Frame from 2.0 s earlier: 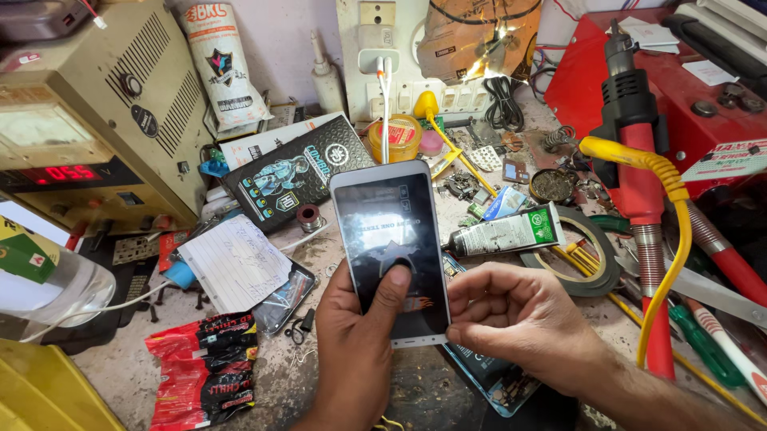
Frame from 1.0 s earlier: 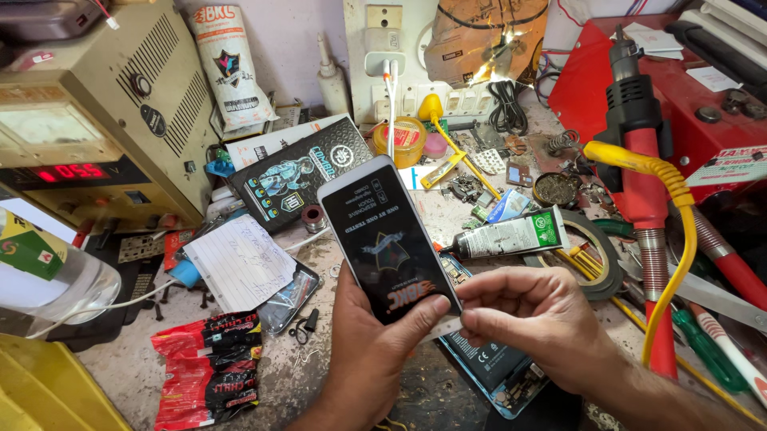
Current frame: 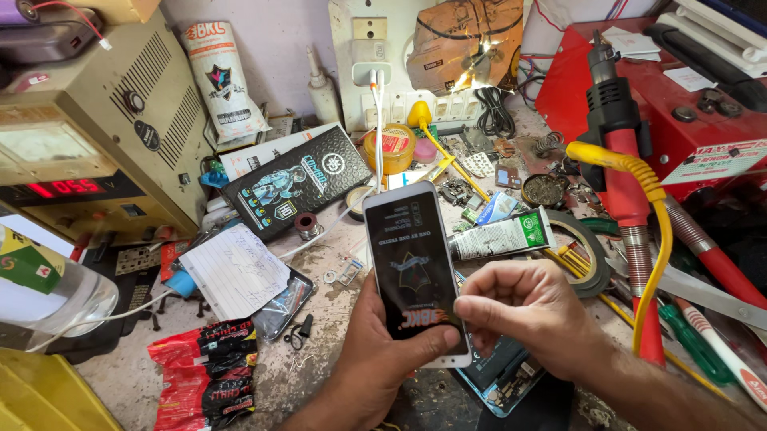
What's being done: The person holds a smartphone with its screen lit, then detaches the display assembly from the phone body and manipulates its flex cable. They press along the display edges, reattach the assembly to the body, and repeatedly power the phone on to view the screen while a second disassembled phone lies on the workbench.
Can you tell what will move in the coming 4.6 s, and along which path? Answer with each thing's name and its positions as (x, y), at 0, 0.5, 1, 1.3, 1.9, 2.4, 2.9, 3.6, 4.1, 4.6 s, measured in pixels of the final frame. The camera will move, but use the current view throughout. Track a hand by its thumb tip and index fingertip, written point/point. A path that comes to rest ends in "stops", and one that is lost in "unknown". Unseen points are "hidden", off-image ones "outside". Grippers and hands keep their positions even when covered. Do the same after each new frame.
white phone display assembly: (416, 275) (446, 308) (430, 300) (430, 300) (429, 299) (419, 290) (425, 277) (411, 278) (416, 313) (420, 279)
left hand: (453, 331)/(419, 270) (464, 378)/(452, 293) (441, 357)/(444, 284) (442, 360)/(439, 285) (441, 357)/(442, 289) (435, 342)/(429, 277) (445, 343)/(421, 276) (419, 304)/(418, 269) (400, 326)/(443, 289) (409, 294)/(405, 272)
right hand: (466, 306)/(462, 307) (505, 244)/(495, 255) (481, 276)/(469, 257) (490, 262)/(478, 273) (478, 266)/(469, 271) (503, 232)/(495, 274) (485, 262)/(476, 258) (503, 241)/(501, 285) (478, 277)/(473, 257) (492, 264)/(488, 248)

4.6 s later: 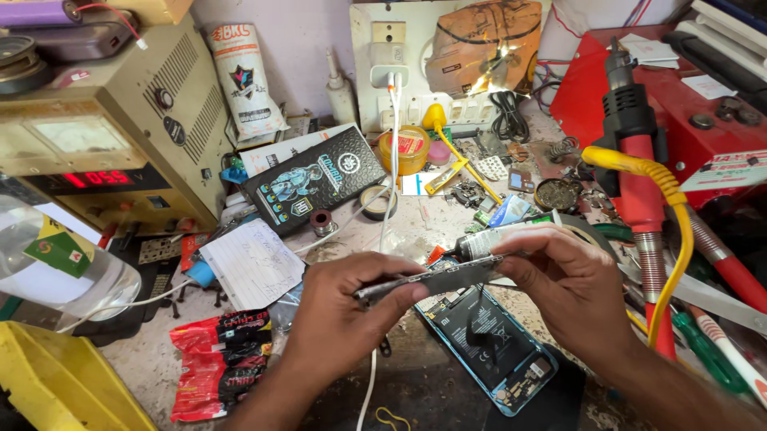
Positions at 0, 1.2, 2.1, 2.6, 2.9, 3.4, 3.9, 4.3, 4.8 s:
white phone display assembly: (431, 279) (446, 295) (437, 294) (441, 307) (437, 306) (447, 317) (452, 295) (442, 297) (450, 298)
left hand: (421, 293)/(417, 271) (431, 316)/(433, 302) (430, 344)/(443, 309) (443, 328)/(433, 256) (441, 317)/(395, 216) (433, 302)/(380, 198) (413, 291)/(385, 231) (402, 267)/(370, 224) (415, 281)/(379, 221)
right hand: (503, 266)/(500, 251) (487, 302)/(488, 288) (496, 323)/(498, 295) (495, 305)/(496, 290) (499, 290)/(503, 281) (485, 301)/(482, 291) (491, 268)/(481, 274) (481, 297)/(473, 291) (482, 299)/(472, 300)

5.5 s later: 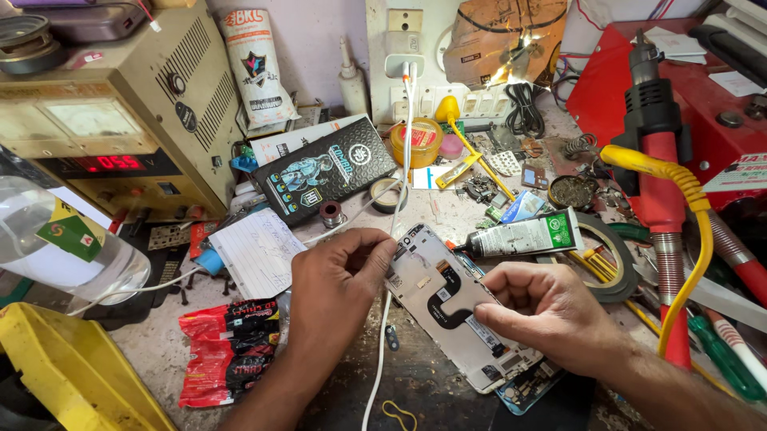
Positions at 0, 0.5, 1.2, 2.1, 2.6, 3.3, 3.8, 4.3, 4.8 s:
white phone display assembly: (458, 306) (453, 302) (517, 232) (452, 256) (446, 252) (441, 249) (436, 246) (430, 258) (452, 270)
left hand: (390, 246)/(386, 241) (363, 226)/(369, 258) (379, 273)/(400, 245) (428, 277)/(434, 264) (453, 308)/(434, 259) (466, 325)/(429, 252) (459, 317)/(427, 250) (455, 301)/(430, 247) (458, 306)/(455, 270)
right hand: (483, 313)/(474, 305) (488, 307)/(472, 301) (554, 237)/(540, 230) (496, 291)/(472, 267) (493, 298)/(484, 263) (489, 302)/(475, 268) (490, 298)/(471, 273) (489, 316)/(466, 284) (485, 323)/(469, 297)

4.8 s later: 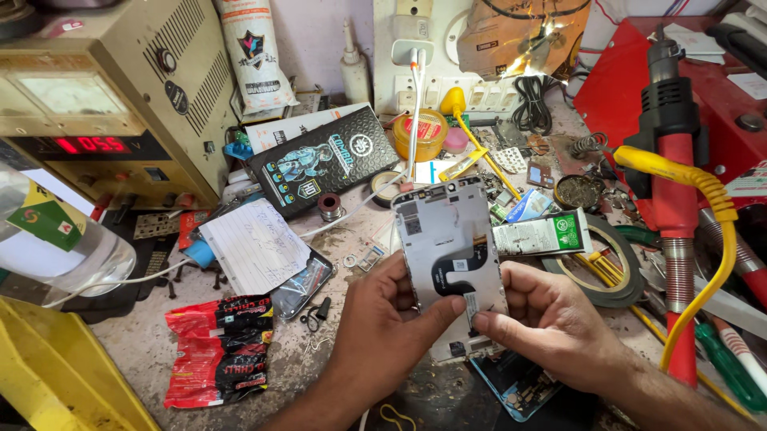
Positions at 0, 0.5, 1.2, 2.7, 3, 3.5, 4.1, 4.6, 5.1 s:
white phone display assembly: (453, 268) (469, 304) (468, 312) (472, 335) (471, 334) (479, 332) (494, 318) (492, 309) (466, 279)
left hand: (460, 306)/(456, 269) (470, 330)/(474, 297) (467, 318)/(469, 305) (425, 267)/(431, 254) (422, 268)/(430, 254) (420, 253)/(405, 215) (455, 294)/(423, 208) (454, 321)/(428, 207) (447, 306)/(432, 238)
right hand: (484, 323)/(468, 296) (499, 289)/(494, 281) (488, 303)/(480, 285) (485, 327)/(469, 303) (481, 326)/(465, 303) (495, 305)/(477, 290) (515, 283)/(493, 273) (516, 281)/(496, 270) (521, 269)/(491, 252)

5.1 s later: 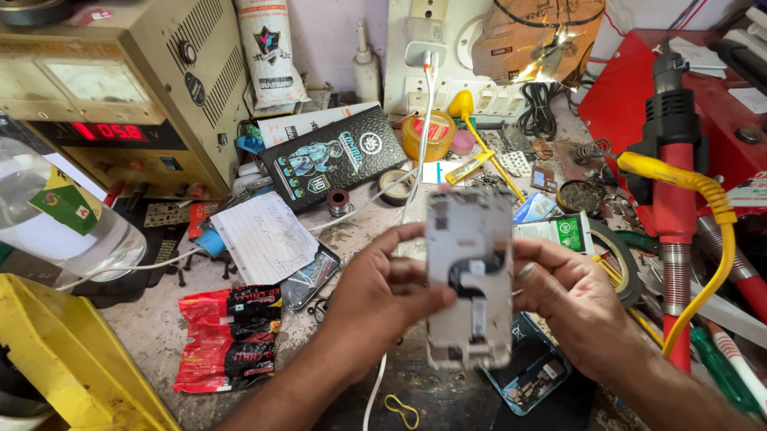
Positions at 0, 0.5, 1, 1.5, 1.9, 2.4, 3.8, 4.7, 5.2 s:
white phone display assembly: (469, 278) (396, 218) (389, 214) (406, 215) (417, 219) (405, 226) (398, 243) stops
blue opened phone body with battery: (503, 336) (503, 336) (503, 336) (503, 336) (503, 336) (503, 336) (477, 392) (486, 389) (490, 388)
left hand: (450, 303)/(436, 236) (379, 230)/(374, 198) (377, 226)/(368, 200) (395, 229)/(381, 195) (409, 235)/(397, 201) (387, 240)/(377, 199) (381, 246)/(373, 206) stops
right hand: (523, 270)/(493, 253) (612, 228)/(569, 282) (499, 287)/(492, 275) (523, 329)/(541, 327) (525, 425)/(537, 355) (497, 397)/(549, 326) (492, 383)/(474, 352) (521, 365)/(501, 337) (538, 388)/(497, 340)

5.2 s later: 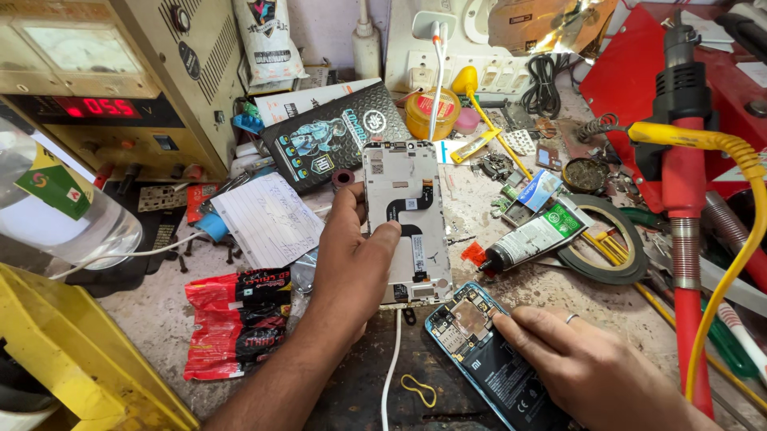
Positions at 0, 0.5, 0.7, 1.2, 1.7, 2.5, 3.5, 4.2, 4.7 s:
white phone display assembly: (406, 224) (408, 223) (402, 216) (396, 220) (385, 215) (409, 236) (451, 252) (497, 199) (576, 148)
green and white glue tube: (539, 233) (539, 233) (539, 233) (508, 209) (513, 228) stops
left hand: (390, 228)/(379, 187) (393, 226)/(378, 184) (390, 221)/(373, 183) (386, 223)/(367, 187) (376, 219)/(355, 184) (406, 244)/(383, 200) (454, 269)/(430, 228) (455, 264)/(452, 242) (459, 332)/(436, 285)
right hand: (542, 363)/(502, 319) (555, 363)/(502, 325) (553, 296)/(533, 247) (487, 220)/(502, 176) (536, 211)/(555, 227) (518, 239)/(512, 222) (510, 277)/(498, 269) (537, 242)/(534, 216) (593, 191)/(605, 168)

